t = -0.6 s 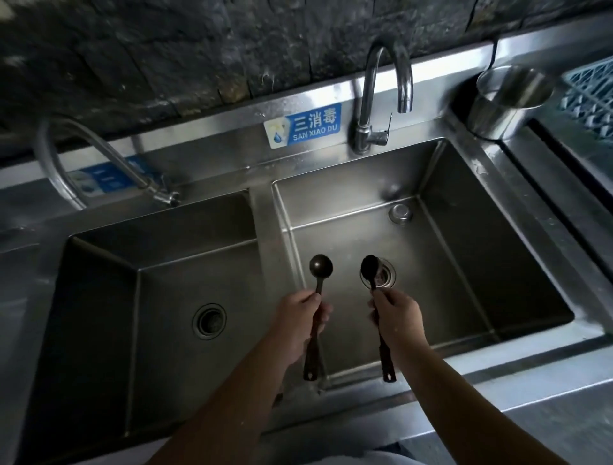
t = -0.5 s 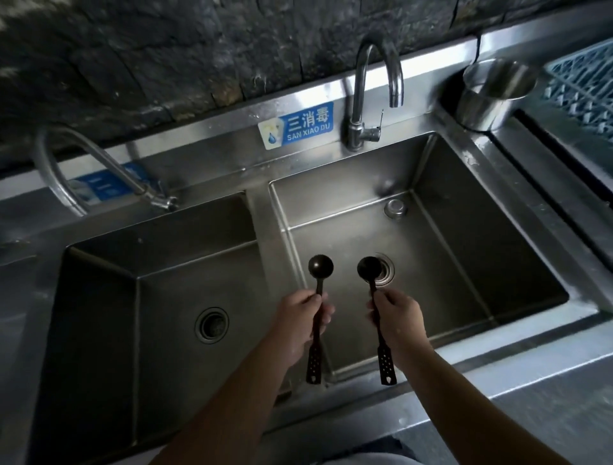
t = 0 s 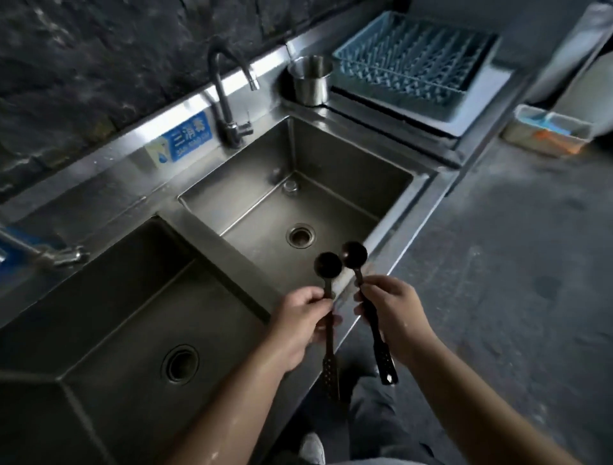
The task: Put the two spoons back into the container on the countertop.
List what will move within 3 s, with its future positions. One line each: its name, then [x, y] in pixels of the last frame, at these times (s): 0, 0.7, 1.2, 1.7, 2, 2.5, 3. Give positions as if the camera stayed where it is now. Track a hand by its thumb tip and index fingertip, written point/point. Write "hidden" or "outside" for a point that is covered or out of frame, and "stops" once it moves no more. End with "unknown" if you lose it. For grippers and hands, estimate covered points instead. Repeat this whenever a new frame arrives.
dark brown long-handled spoon: [329, 324] outside hidden hidden hidden hidden hidden
dark brown long-handled spoon: [370, 313] outside hidden hidden hidden hidden hidden
left hand: [332, 302]/[338, 301] outside unknown
right hand: [363, 291]/[353, 290] outside unknown

